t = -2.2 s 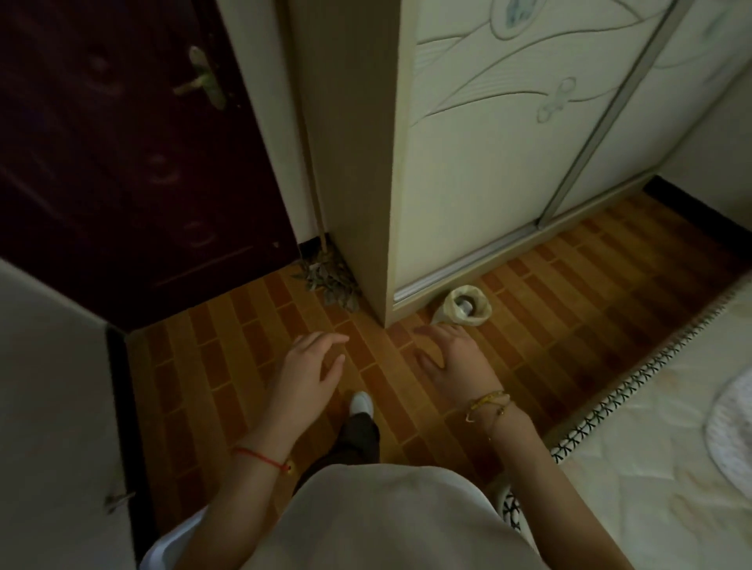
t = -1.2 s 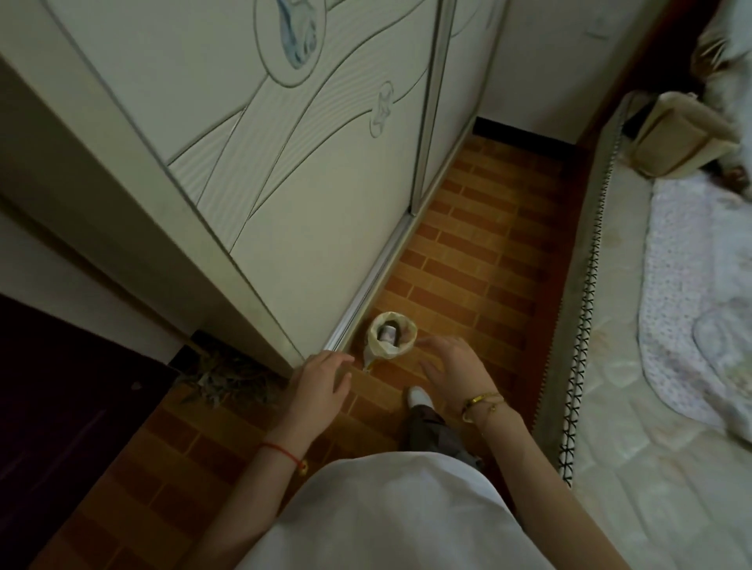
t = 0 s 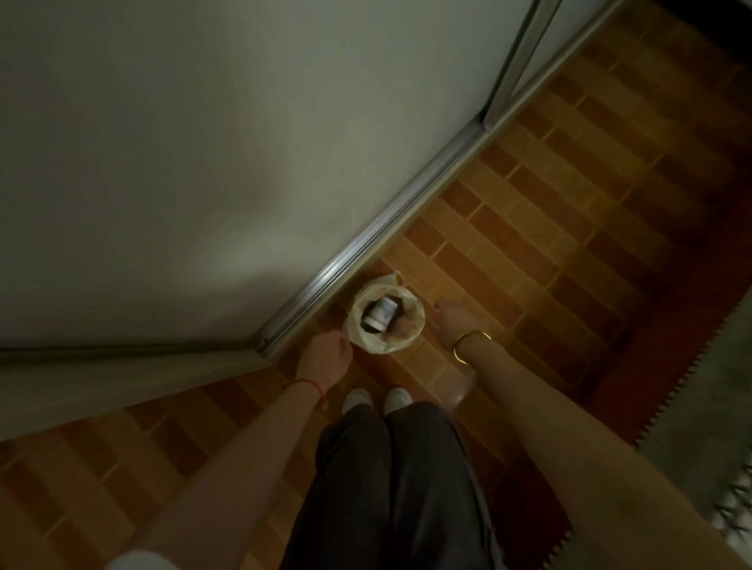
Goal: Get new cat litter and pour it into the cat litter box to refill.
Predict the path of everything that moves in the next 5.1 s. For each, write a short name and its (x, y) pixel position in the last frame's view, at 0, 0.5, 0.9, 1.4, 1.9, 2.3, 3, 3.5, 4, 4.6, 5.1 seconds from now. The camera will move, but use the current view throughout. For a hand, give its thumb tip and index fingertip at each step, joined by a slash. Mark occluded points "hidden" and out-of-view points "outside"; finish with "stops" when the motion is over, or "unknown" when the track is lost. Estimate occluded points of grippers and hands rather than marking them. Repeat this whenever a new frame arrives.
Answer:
pale yellow cat litter bag: (385, 316) (387, 316) (386, 316) (401, 337) (387, 414) outside outside outside outside outside outside
patterned white paper cup: (381, 314) (381, 314) (383, 312) (394, 336) (375, 424) outside outside hidden hidden hidden outside
left hand: (347, 342)/(344, 357) (372, 322)/(358, 333) (355, 318)/(353, 327) (351, 334)/(351, 353) (293, 453)/(296, 477) outside unknown
right hand: (426, 311)/(435, 309) (408, 300)/(416, 298) (414, 292)/(415, 297) (451, 307)/(453, 311) (469, 349)/(470, 364) (315, 492)/(344, 514) outside unknown

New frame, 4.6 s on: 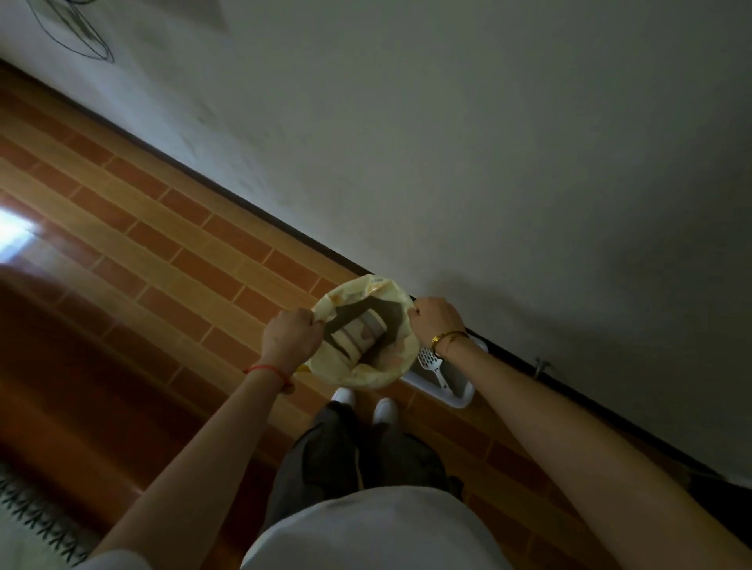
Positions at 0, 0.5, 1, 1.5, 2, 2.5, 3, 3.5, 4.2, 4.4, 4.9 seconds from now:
pale yellow cat litter bag: (363, 333) (348, 304) (355, 310) (361, 316) (364, 321) (367, 322) (369, 325) stops
patterned white paper cup: (358, 335) (345, 305) (352, 312) (357, 319) (360, 319) (362, 316) (362, 320) (368, 323) (411, 326) (419, 337) (426, 334)
left hand: (316, 318)/(311, 340) (316, 302)/(316, 314) (333, 310)/(334, 321) (343, 315)/(343, 324) (349, 321)/(348, 329) (353, 322)/(350, 331) (357, 327)/(353, 335) (357, 325)/(355, 333) (363, 327)/(359, 335) stops
right hand: (414, 308)/(423, 320) (380, 284)/(384, 294) (376, 290)/(380, 295) (377, 296)/(382, 298) (359, 328)/(366, 306) (361, 325)/(367, 299) (359, 330)/(364, 308) (369, 326)/(377, 317) (415, 333)/(416, 328) (417, 343)/(428, 334) (419, 344)/(437, 325)

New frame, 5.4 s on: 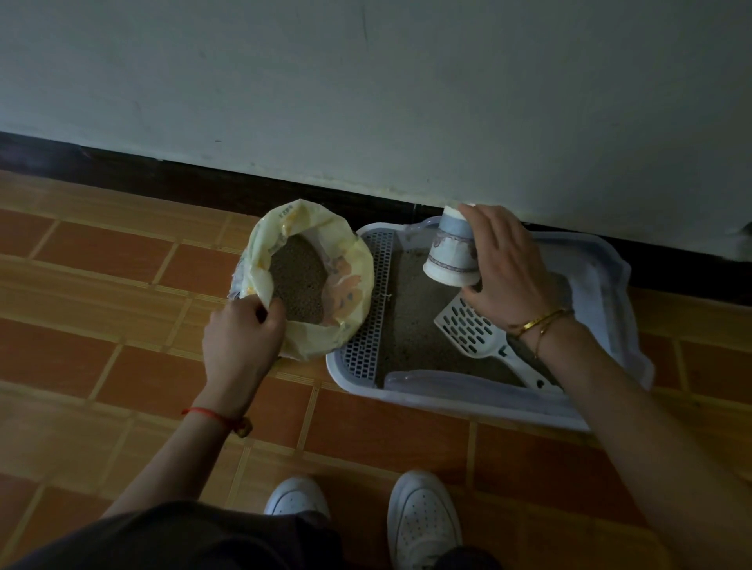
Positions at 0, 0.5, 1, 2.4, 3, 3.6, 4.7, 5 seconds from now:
patterned white paper cup: (456, 247) (351, 232) (288, 284) (341, 246) (449, 286) (451, 289) (481, 233) (515, 234)
left hand: (276, 296)/(267, 333) (265, 296)/(259, 333) (257, 300)/(256, 330) (268, 302)/(265, 333) (272, 301)/(264, 335) stops
right hand: (466, 282)/(465, 207) (348, 271)/(381, 188) (294, 303)/(282, 242) (368, 253)/(361, 252) (445, 305)/(456, 274) (450, 309)/(459, 255) (469, 257)/(511, 201) (500, 269)/(540, 203)

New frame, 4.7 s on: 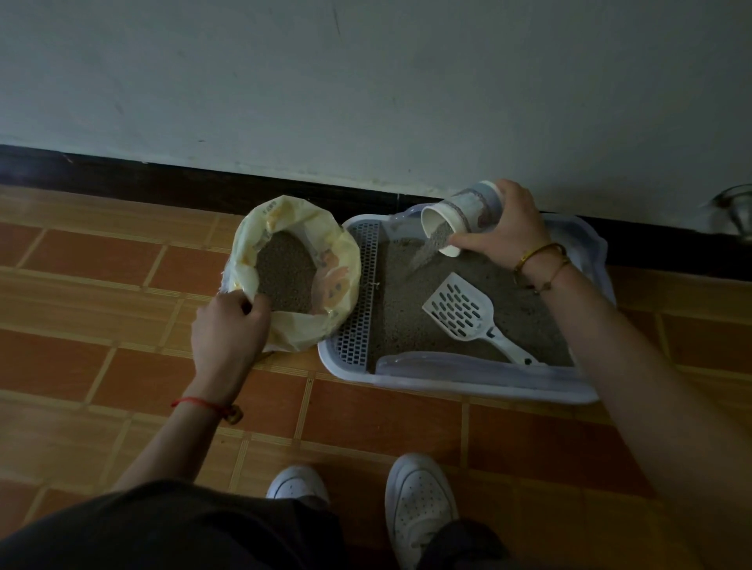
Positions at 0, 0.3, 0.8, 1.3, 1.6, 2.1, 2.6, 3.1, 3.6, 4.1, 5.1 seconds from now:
patterned white paper cup: (462, 216) (494, 216) (491, 218) (346, 231) (301, 260) (285, 279) (278, 288) (294, 270) (363, 214) (433, 249) (454, 215)
right hand: (451, 240)/(489, 184) (482, 250)/(517, 184) (491, 255)/(507, 184) (344, 250)/(372, 194) (301, 282)/(317, 217) (286, 306)/(285, 239) (273, 315)/(278, 265) (293, 275)/(313, 234) (383, 218)/(384, 223) (431, 268)/(449, 217) (450, 246)/(472, 176)

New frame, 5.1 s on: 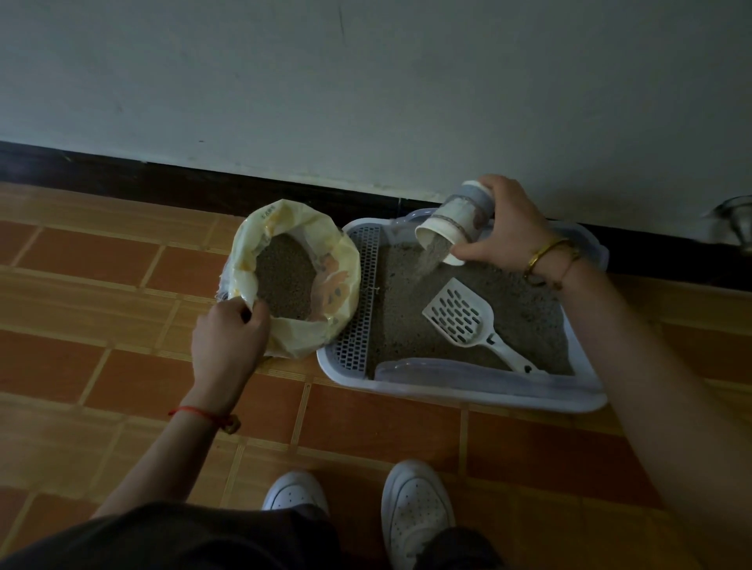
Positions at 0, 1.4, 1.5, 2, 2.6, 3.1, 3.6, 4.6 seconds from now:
pale yellow cat litter bag: (290, 279) (277, 280) (279, 279) (275, 273) (175, 203) hidden hidden hidden
patterned white paper cup: (456, 221) (261, 287) (261, 287) (264, 289) (169, 231) hidden hidden hidden
left hand: (260, 297)/(255, 333) (249, 302)/(249, 333) (248, 301)/(249, 331) (224, 291)/(233, 323) (70, 222)/(90, 249) unknown
right hand: (452, 252)/(475, 181) (274, 260)/(281, 230) (291, 220)/(299, 200) (295, 220)/(300, 219) (217, 137)/(238, 152) unknown

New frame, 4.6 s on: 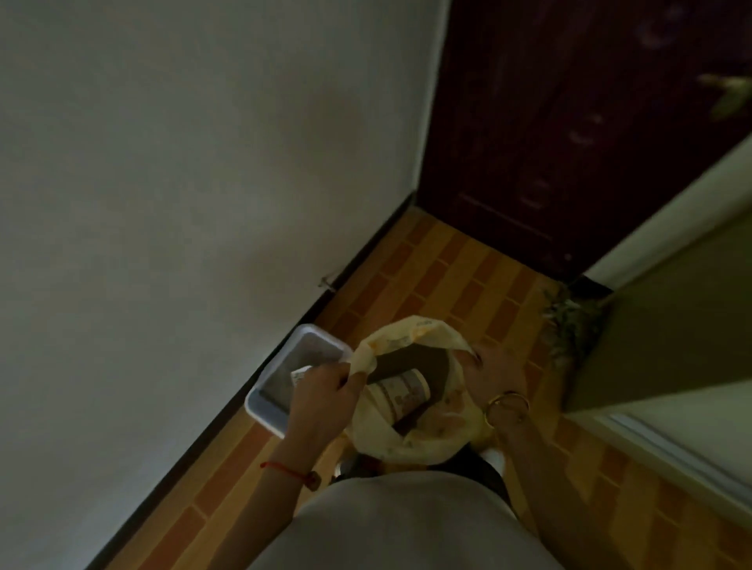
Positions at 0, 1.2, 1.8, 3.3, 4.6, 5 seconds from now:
pale yellow cat litter bag: (414, 390) outside outside (684, 490) outside outside
patterned white paper cup: (397, 395) outside outside (684, 489) outside outside
left hand: (362, 366)/(353, 398) outside outside (667, 460)/(656, 459) outside outside
right hand: (462, 347)/(475, 371) outside outside (710, 519)/(704, 518) outside outside

